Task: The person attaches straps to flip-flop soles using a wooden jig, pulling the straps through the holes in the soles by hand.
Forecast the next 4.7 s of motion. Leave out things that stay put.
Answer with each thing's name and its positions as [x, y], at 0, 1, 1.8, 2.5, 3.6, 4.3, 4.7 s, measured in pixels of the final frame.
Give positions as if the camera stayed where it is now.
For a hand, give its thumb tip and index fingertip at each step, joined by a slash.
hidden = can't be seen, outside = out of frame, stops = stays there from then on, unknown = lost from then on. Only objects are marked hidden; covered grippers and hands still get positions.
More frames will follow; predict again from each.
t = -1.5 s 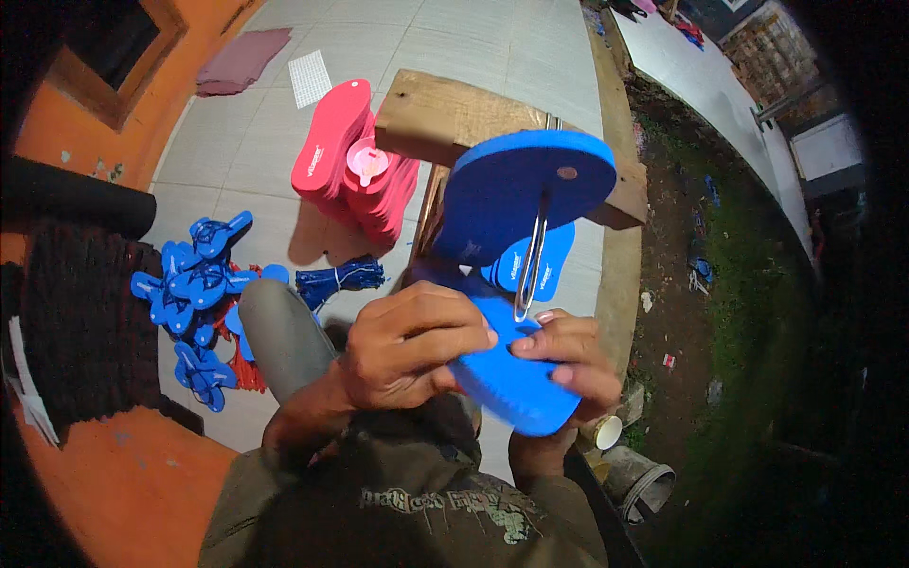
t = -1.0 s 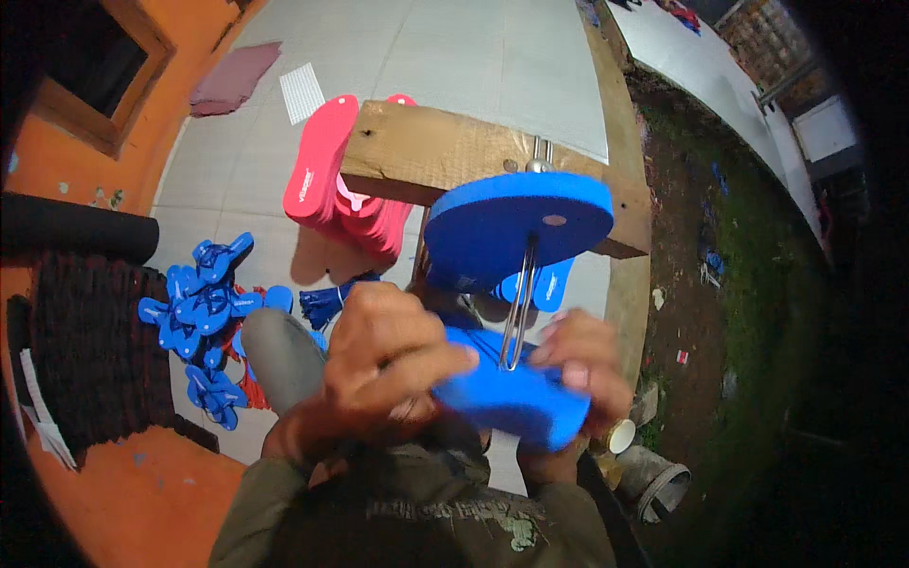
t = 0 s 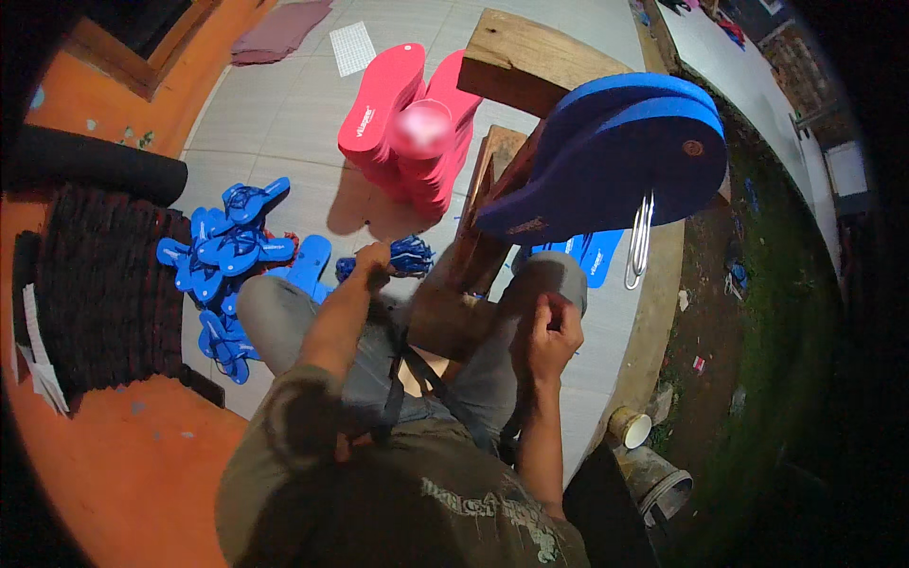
bundle of blue straps: [389, 260] [427, 317] [445, 320] [450, 319] [412, 293] [399, 262] [374, 249]
white tie string: hidden [435, 315] [450, 326] [456, 330] hidden hidden hidden
left hand: [393, 275]/[391, 251] [443, 269]/[437, 262] [466, 267]/[464, 257] [473, 246]/[463, 239] [436, 254]/[433, 237] [393, 248]/[385, 231] [427, 257]/[425, 251]
right hand: [545, 302]/[547, 302] [447, 330]/[454, 328] [475, 324]/[470, 325] [476, 450]/[492, 454] [624, 361]/[633, 354] [527, 338]/[561, 322] [527, 333]/[559, 318]

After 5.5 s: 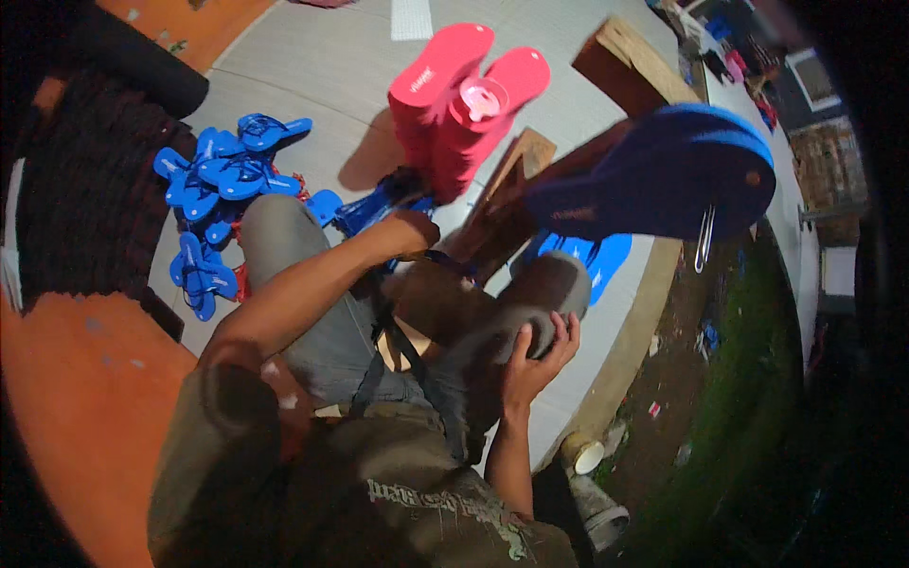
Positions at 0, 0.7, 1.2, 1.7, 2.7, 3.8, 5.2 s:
blue flip-flop strap: [446, 261] [435, 261] [434, 266] [436, 256] [506, 276] [465, 313] [477, 322]
left hand: [414, 247]/[417, 242] [431, 257]/[415, 247] [421, 250]/[410, 244] [451, 220]/[454, 227] [503, 285]/[503, 269] [449, 297]/[453, 283] [498, 300]/[485, 305]
right hand: [529, 327]/[558, 317] [460, 248]/[453, 248] [459, 247]/[455, 251] [420, 250]/[418, 259] [519, 283]/[520, 276] [515, 272]/[500, 263] [506, 308]/[503, 306]

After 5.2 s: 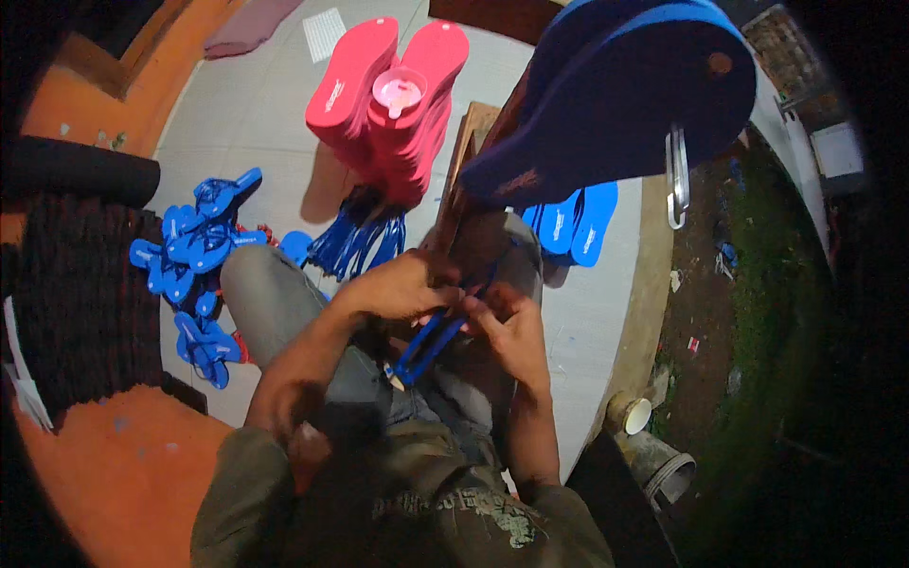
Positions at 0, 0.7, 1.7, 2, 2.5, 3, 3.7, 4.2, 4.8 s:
blue flip-flop strap: [449, 319] [483, 314] [460, 313] [444, 321] [434, 288] [449, 309] [566, 280] [589, 329] [634, 252]
left hand: [462, 291]/[453, 299] [487, 269]/[491, 279] [434, 277]/[425, 266] [438, 285]/[431, 281] [445, 268]/[440, 262] [452, 255]/[453, 249] [543, 288]/[594, 256] [584, 294]/[606, 264] [603, 224]/[656, 184]
right hand: [473, 296]/[473, 294] [509, 271]/[494, 267] [499, 254]/[499, 259] [477, 263]/[484, 270] [452, 277]/[450, 272] [445, 294]/[450, 285] [572, 291]/[577, 275] [626, 316]/[631, 290] [644, 266]/[648, 245]

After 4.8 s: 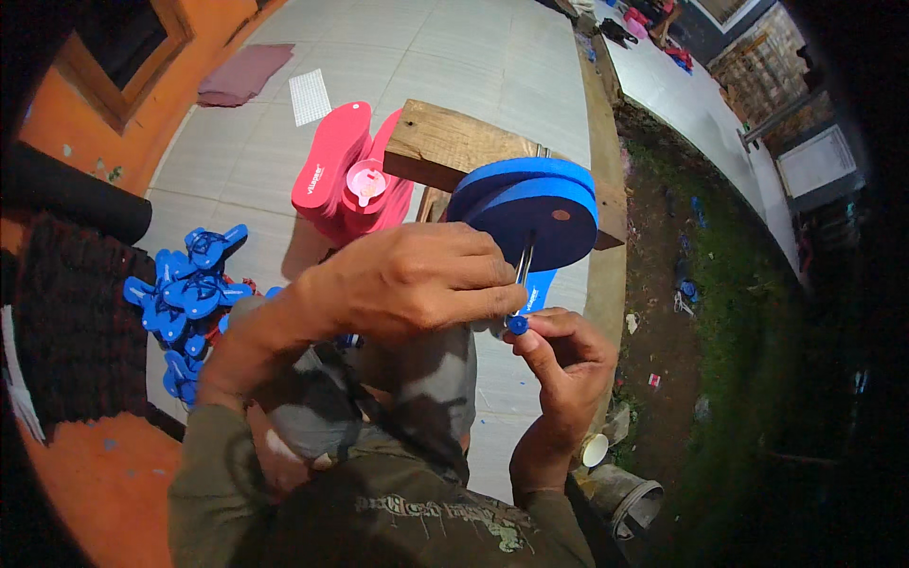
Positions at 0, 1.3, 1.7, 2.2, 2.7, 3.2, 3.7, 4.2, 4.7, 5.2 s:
blue flip-flop sole: [525, 227] [525, 227] [515, 233] [506, 263] [460, 348] [450, 321] [473, 355] [488, 354] [500, 220] [500, 220]
blue flip-flop strap: [516, 327] [542, 319] [524, 318] [484, 377] [457, 414] hidden hidden hidden [436, 308] [457, 331]
left hand: [475, 318]/[510, 292] [500, 310]/[514, 297] [495, 232]/[484, 194] [496, 233]/[489, 218] [402, 366]/[390, 333] [437, 364]/[430, 306] [468, 374]/[490, 351] [485, 334]/[490, 284] [442, 295]/[428, 285] [347, 376]/[360, 363]
right hand: [516, 337]/[520, 324] [572, 263]/[589, 237] [543, 238]/[549, 220] [522, 259]/[533, 246] [509, 354]/[510, 338] [453, 354]/[460, 323] [502, 365]/[517, 337] [530, 320]/[528, 317] [439, 312]/[446, 300] [505, 403]/[513, 388]

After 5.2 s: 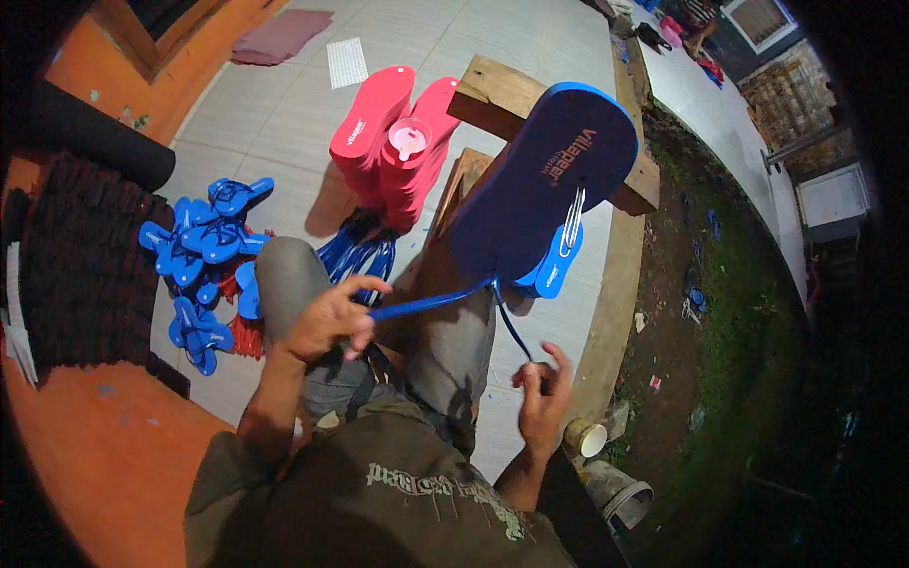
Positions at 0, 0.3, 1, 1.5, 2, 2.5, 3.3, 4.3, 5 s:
blue flip-flop sole: [543, 182] [543, 182] [562, 180] [559, 182] [568, 176] [567, 180] [555, 181] [516, 350] [553, 302]
blue flip-flop strap: [486, 287] [483, 258] [512, 275] [511, 264] [521, 260] [547, 273] [513, 267] [489, 405] [493, 304]
left hand: [375, 315]/[389, 306] [370, 192]/[385, 189] [617, 171]/[574, 136] [612, 176]/[588, 139] [602, 169]/[578, 140] [601, 179]/[581, 142] [593, 161]/[569, 140] [532, 328]/[526, 273] [545, 264]/[550, 233]
right hand: [527, 364]/[535, 350] [598, 324]/[586, 317] [577, 273]/[555, 255] [538, 255]/[522, 260] [555, 285]/[534, 272] [553, 286]/[531, 276] [562, 248]/[536, 277] [538, 330]/[547, 299] [582, 287]/[595, 272]

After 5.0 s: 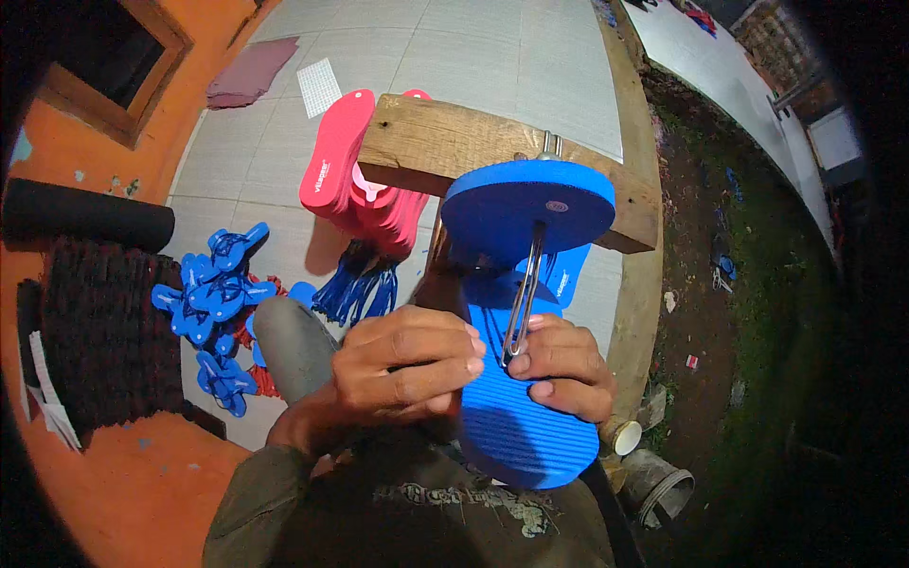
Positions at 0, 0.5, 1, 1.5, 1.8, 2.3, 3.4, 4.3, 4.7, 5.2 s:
blue flip-flop sole: [520, 383] [554, 252] [542, 253] [537, 264] [544, 255] [552, 252] [530, 511] [497, 414] [481, 401] [504, 410]
blue flip-flop strap: [459, 398] [461, 328] [427, 319] [418, 324] [424, 324] [521, 344] hidden [469, 445] [463, 409] hidden
left hand: [470, 400]/[476, 365] [458, 265]/[435, 249] [368, 322]/[380, 299] [329, 334]/[334, 312] [372, 263]/[385, 251] [522, 342]/[490, 326] [473, 324]/[478, 278] [467, 520]/[459, 493] outside [458, 521]/[453, 504]
right hand: [520, 407]/[533, 394] [558, 240]/[592, 210] [553, 251]/[587, 212] [559, 260]/[589, 224] [562, 256]/[593, 222] [564, 255]/[587, 221] [537, 358]/[548, 321] [508, 409]/[509, 400] [495, 401]/[502, 389] [501, 406]/[504, 395]

